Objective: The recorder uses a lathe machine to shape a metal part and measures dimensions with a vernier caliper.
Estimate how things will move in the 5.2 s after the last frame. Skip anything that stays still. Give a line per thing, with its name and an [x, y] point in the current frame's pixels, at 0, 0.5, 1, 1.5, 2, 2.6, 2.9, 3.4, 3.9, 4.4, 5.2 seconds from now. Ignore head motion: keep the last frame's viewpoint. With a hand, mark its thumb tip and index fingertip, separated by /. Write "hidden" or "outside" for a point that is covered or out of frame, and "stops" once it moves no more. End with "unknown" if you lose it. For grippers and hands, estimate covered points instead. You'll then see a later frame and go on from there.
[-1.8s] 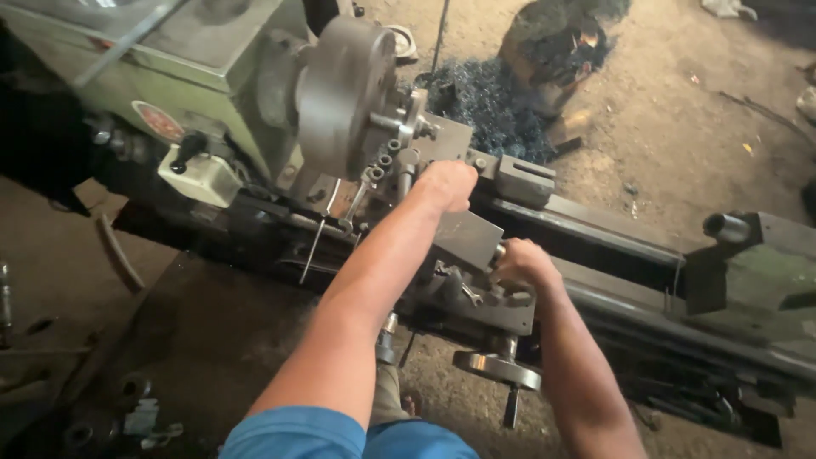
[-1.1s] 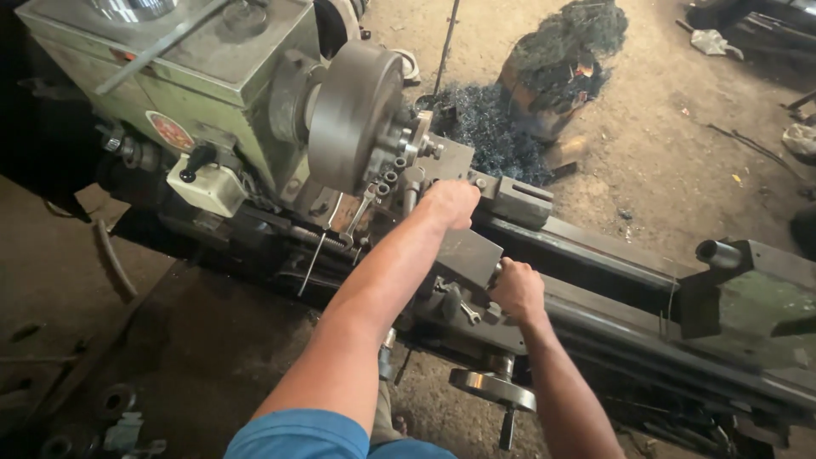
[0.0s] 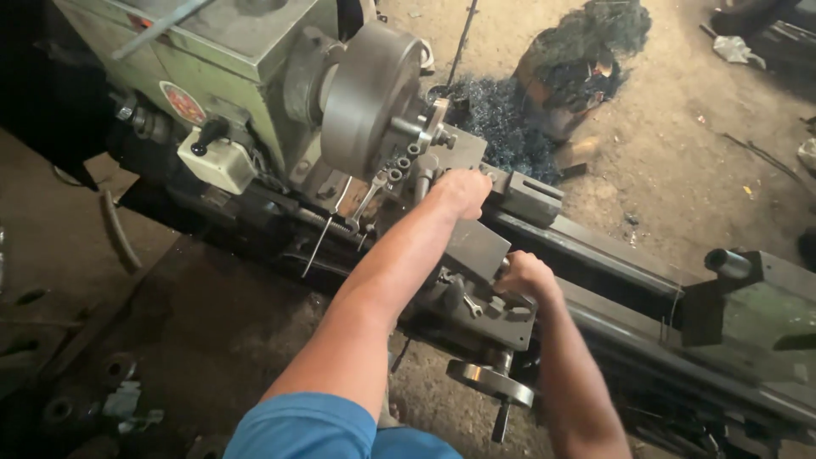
small metal compound-slide feed handle: [507, 270] [508, 267] [507, 269] [508, 271] [510, 268] [508, 270] [509, 267] [523, 257] [526, 251] [520, 250] [512, 249]
left hand: [473, 209]/[475, 195] [473, 210]/[474, 199] [474, 211]/[474, 200] [475, 211]/[476, 200] [477, 210]/[479, 200] [475, 211]/[476, 202] [473, 211]/[474, 202] [485, 204]/[480, 196] [485, 200]/[480, 191] [487, 201]/[481, 193] [473, 197]/[470, 192]
right hand: [497, 287]/[503, 269] [496, 284]/[505, 270] [499, 284]/[505, 266] [498, 282]/[507, 265] [498, 283]/[505, 265] [497, 286]/[505, 270] [500, 284]/[505, 271] [517, 280]/[522, 270] [523, 269]/[526, 257] [521, 267]/[528, 255] [514, 262]/[519, 251]

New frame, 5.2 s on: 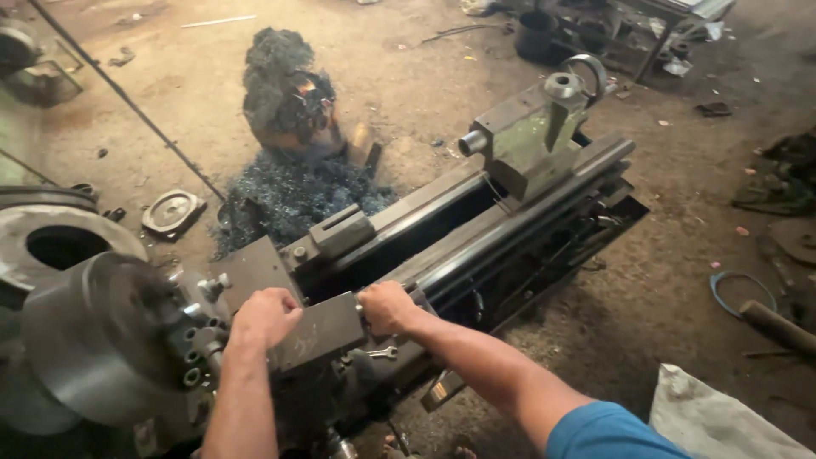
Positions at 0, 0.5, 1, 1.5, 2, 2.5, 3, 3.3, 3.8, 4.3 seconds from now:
small metal compound-slide feed handle: [365, 312] [360, 320] [361, 314] [360, 313] [368, 327] [377, 330] [380, 334] [379, 332] [382, 335] [376, 329]
left hand: [298, 311]/[293, 309] [289, 319]/[289, 317] [286, 319]/[289, 316] [287, 321]/[289, 316] [295, 327]/[296, 324] [309, 321]/[302, 314] [311, 322]/[306, 313] [314, 321]/[310, 309] [321, 322]/[320, 310] [326, 320]/[325, 309]
right hand: [375, 319]/[371, 308] [370, 326]/[363, 313] [373, 329]/[364, 314] [375, 333]/[369, 323] [377, 344]/[368, 328] [377, 347]/[372, 327] [379, 348]/[376, 329] [380, 357]/[379, 331] [380, 349]/[381, 329] [378, 344]/[374, 330]

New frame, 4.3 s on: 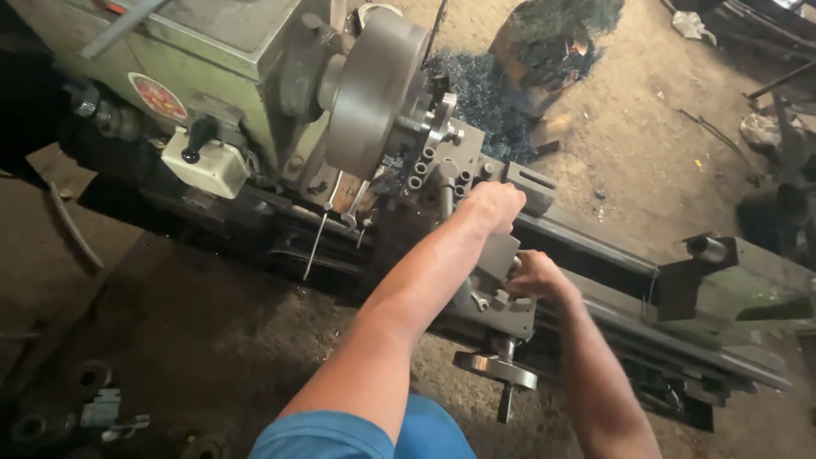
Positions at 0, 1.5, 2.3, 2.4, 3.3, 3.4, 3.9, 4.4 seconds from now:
small metal compound-slide feed handle: [518, 266] [523, 273] [529, 278] [526, 275] [528, 276] [531, 275] [534, 273] [553, 271]
left hand: [502, 224]/[506, 214] [509, 225]/[516, 216] [512, 228]/[518, 217] [512, 227]/[518, 218] [516, 224]/[523, 214] [516, 224]/[524, 214] [524, 226]/[527, 217] [544, 226]/[540, 218]
right hand: [509, 278]/[512, 264] [510, 291]/[516, 277] [517, 302]/[518, 283] [513, 297]/[520, 276] [520, 287]/[528, 271] [519, 289]/[525, 274] [524, 291]/[528, 276] [543, 297]/[547, 283]

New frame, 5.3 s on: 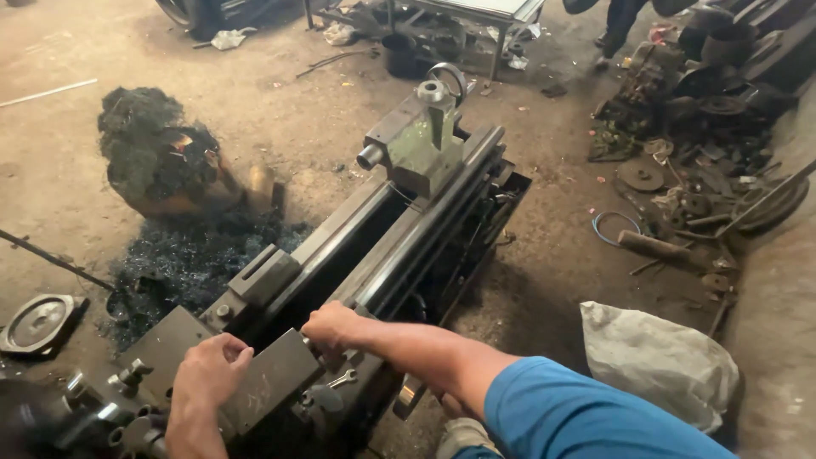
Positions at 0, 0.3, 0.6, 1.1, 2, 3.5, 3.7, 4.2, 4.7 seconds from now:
small metal compound-slide feed handle: [312, 337] [312, 341] [308, 337] [307, 333] [307, 342] [299, 348] stops
left hand: [251, 352]/[244, 351] [251, 353]/[243, 352] [248, 350]/[240, 349] [249, 347]/[241, 344] [244, 360]/[240, 359] [233, 375]/[233, 371] stops
right hand: [334, 361]/[324, 346] [338, 364]/[328, 350] [328, 355]/[318, 342] [329, 355]/[316, 337] [330, 363]/[322, 352] [308, 359]/[292, 352] [314, 364]/[304, 352] [309, 365]/[297, 351] [304, 359]/[294, 351]

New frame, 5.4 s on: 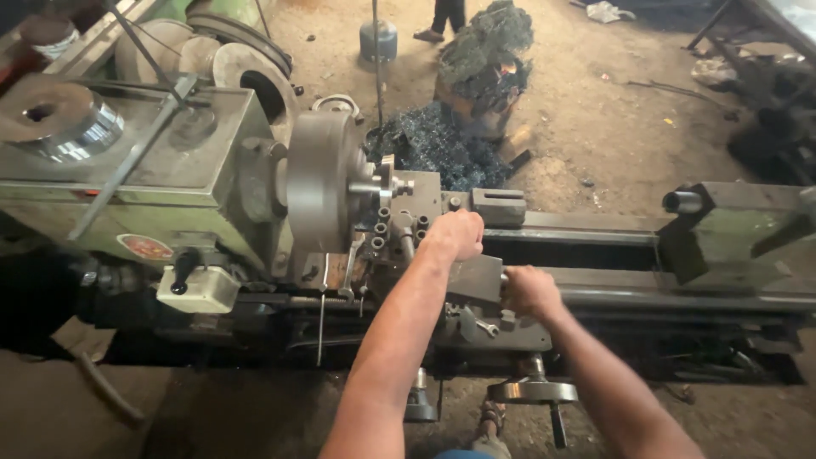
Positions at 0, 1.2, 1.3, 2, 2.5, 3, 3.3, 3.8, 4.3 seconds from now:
small metal compound-slide feed handle: [507, 286] [507, 297] [505, 295] [506, 297] [508, 289] [509, 291] [499, 310] [494, 300] [500, 298]
left hand: [473, 248]/[475, 246] [470, 258]/[472, 257] [471, 257]/[472, 256] [474, 259]/[474, 256] [475, 254]/[476, 254] [482, 219]/[462, 181] [514, 169]/[460, 112] [486, 260]/[483, 248] [471, 263]/[473, 260]
right hand: [505, 307]/[506, 291] [507, 317]/[504, 302] [505, 311]/[504, 292] [502, 317]/[501, 299] [503, 302]/[505, 291] [507, 298]/[503, 281] [497, 333]/[490, 314] [496, 318]/[491, 298] [502, 315]/[499, 302]

